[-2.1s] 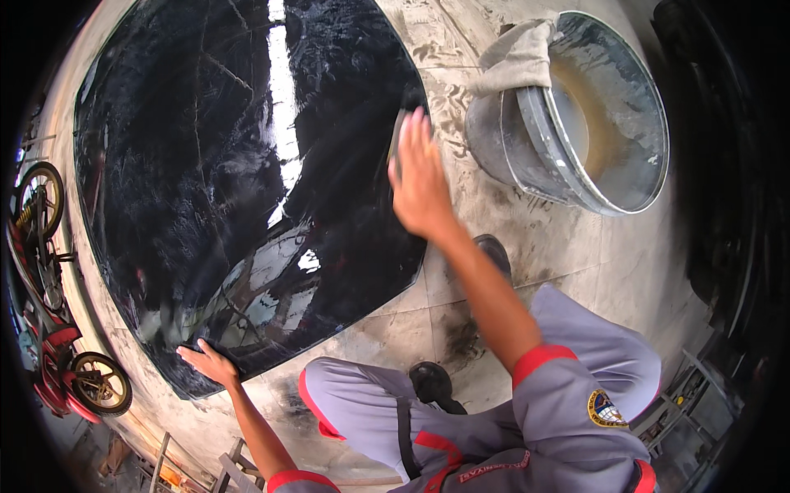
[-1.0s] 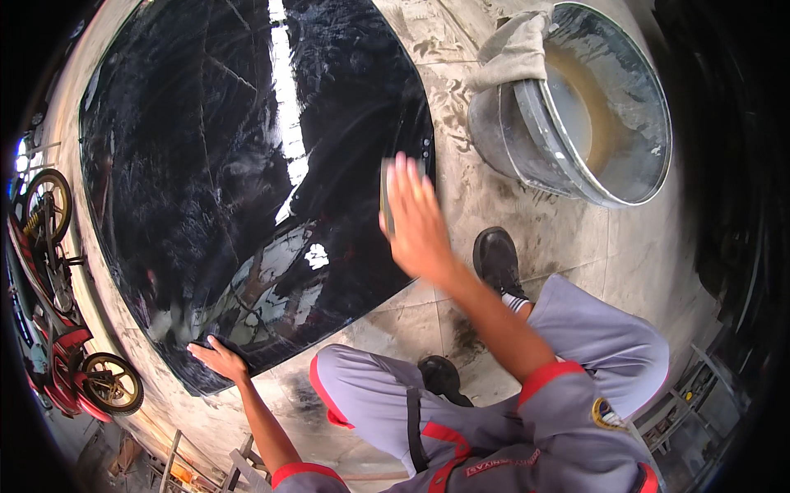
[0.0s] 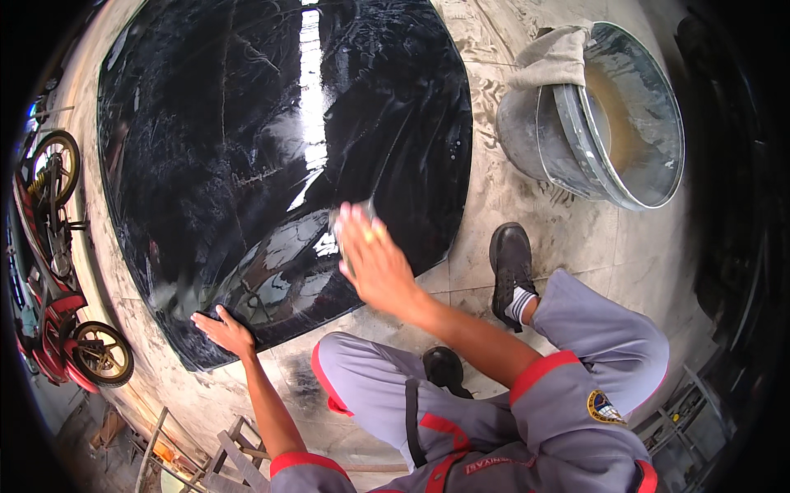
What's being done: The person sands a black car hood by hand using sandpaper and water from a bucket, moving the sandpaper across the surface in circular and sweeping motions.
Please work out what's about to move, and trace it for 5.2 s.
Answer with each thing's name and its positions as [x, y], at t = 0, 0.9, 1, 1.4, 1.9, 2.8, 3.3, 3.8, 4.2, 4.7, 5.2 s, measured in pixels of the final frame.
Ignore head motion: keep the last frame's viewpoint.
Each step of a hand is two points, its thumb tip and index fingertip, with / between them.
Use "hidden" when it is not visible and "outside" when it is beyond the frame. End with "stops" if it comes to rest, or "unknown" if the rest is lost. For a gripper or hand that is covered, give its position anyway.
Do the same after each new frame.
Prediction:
sandpaper block: [352, 226] [433, 196] [466, 127] [463, 109] [444, 115] [379, 195] [323, 202] [324, 197] [273, 245] [279, 259] [403, 200]
right hand: [343, 249]/[346, 202] [420, 220]/[439, 179] [439, 164]/[463, 129] [435, 145]/[463, 109] [421, 144]/[448, 106] [367, 220]/[372, 171] [334, 239]/[316, 200] [338, 226]/[326, 190] [300, 267]/[274, 235] [298, 283]/[274, 255] [402, 222]/[403, 179]

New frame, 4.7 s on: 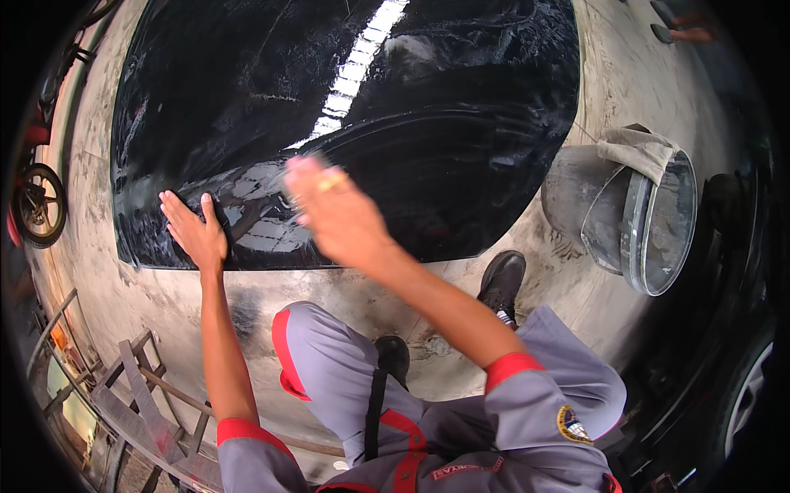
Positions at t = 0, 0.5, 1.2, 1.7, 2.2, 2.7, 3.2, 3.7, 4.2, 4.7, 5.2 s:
sandpaper block: [309, 176] [463, 185] [487, 214] [483, 219] [497, 181] [529, 129] [434, 136] [390, 221] [487, 216] [469, 241] [479, 225]
left hand: [207, 193]/[169, 189] [193, 201]/[158, 198] unknown
right hand: [314, 213]/[307, 169] [450, 204]/[475, 166] [472, 215]/[504, 191] [467, 218]/[504, 193] [463, 198]/[505, 175] [498, 140]/[535, 130] [395, 155]/[442, 132] [372, 232]/[416, 207] [438, 220]/[484, 217] [444, 243]/[483, 232] [446, 237]/[485, 223]

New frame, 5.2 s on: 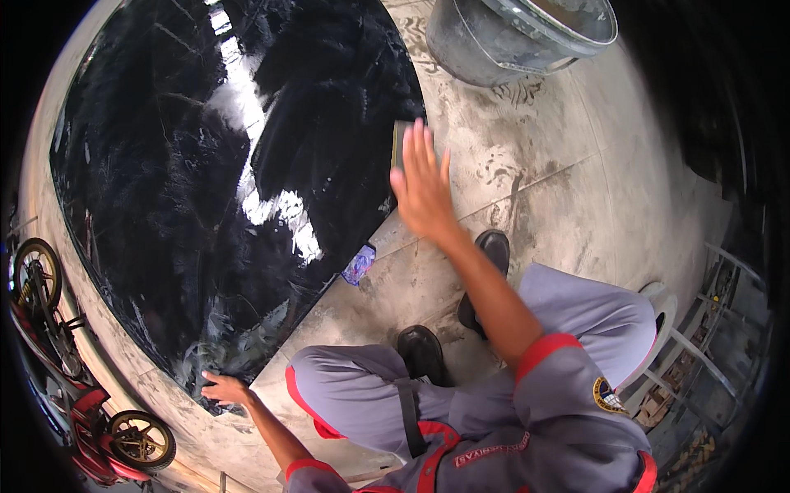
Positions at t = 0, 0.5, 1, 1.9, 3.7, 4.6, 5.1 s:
sandpaper block: [409, 145] [410, 102] [392, 116] [331, 193] [292, 87] [267, 171] [261, 197]
right hand: [394, 180]/[411, 139] [403, 139]/[410, 99] [390, 139]/[398, 98] [323, 216]/[326, 165] [282, 164]/[264, 125] [280, 207]/[257, 168] [283, 218]/[254, 188]

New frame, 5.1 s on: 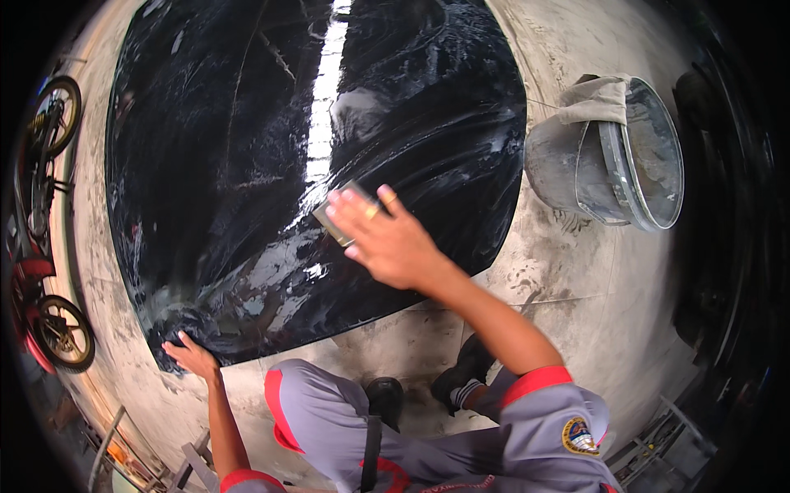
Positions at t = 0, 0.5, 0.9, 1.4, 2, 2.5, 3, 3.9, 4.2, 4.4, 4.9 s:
sandpaper block: [346, 212] [432, 143] [657, 154] hidden hidden hidden [614, 196] [412, 286] [490, 226] [482, 222] [524, 139]
gray water bucket: [606, 153] [606, 153] [606, 153] [612, 171] [567, 282] [589, 283] stops
left hand: [178, 332]/[162, 341] [176, 329]/[161, 338] [177, 329]/[162, 337] [182, 323]/[167, 332] [176, 333]/[161, 336] [171, 321]/[157, 321] [137, 326]/[150, 339] [139, 329]/[154, 340] [138, 327]/[150, 340] [133, 333]/[141, 336] [140, 327]/[154, 341]
right hand: [355, 243]/[344, 200] [430, 172]/[431, 131] [659, 155]/[655, 146] [635, 188]/[633, 197] [583, 279]/[574, 287] [546, 251]/[549, 242] [602, 216]/[616, 173] [379, 291]/[421, 271] [459, 235]/[495, 216] [451, 235]/[486, 210] [505, 147]/[530, 132]

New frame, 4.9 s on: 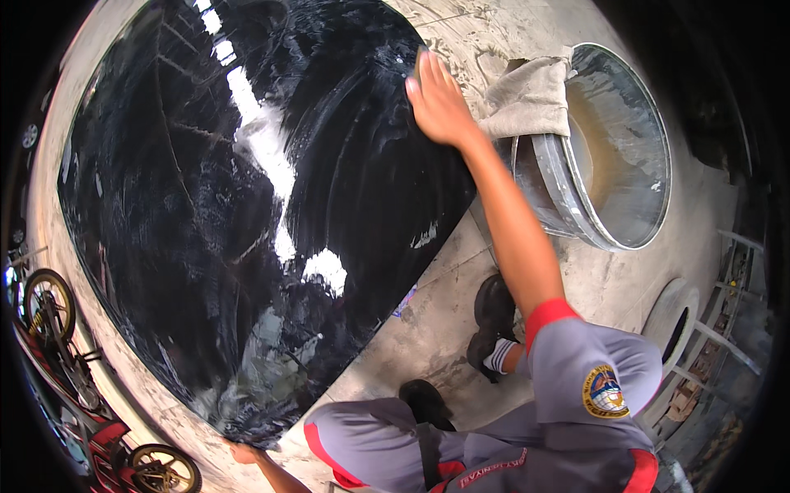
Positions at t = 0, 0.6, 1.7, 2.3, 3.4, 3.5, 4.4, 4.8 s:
sandpaper block: [423, 64] [435, 152] [444, 202] [463, 148] [436, 226] [442, 168] [397, 134] [402, 141]
right hand: [409, 83]/[426, 55] [420, 189]/[435, 147] [412, 228]/[445, 191] [440, 164]/[468, 135] [419, 237]/[433, 195] [423, 201]/[443, 159] [369, 163]/[388, 119] [376, 171]/[394, 126]

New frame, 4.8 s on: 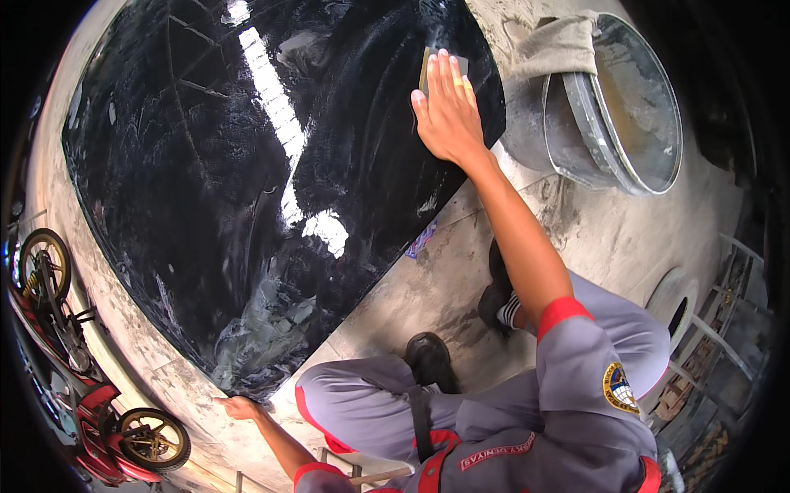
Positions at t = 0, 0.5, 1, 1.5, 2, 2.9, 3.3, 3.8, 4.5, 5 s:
sandpaper block: [442, 74] [437, 89] [389, 205] [448, 141] [483, 96] [376, 85] [358, 83] [295, 229] [334, 137] [327, 197]
left hand: [213, 396]/[237, 400] [214, 398]/[234, 402] [215, 403]/[212, 402] [210, 397]/[229, 399] [208, 398]/[229, 400] [219, 393]/[245, 397] [219, 395]/[245, 398] [219, 401]/[244, 404] stops
right hand: [415, 98]/[435, 61] [404, 112]/[432, 77] [367, 232]/[383, 182] [415, 171]/[444, 133] [460, 103]/[488, 84] [349, 118]/[373, 75] [334, 119]/[357, 72] [300, 265]/[282, 217] [328, 186]/[323, 133] [328, 237]/[313, 186]

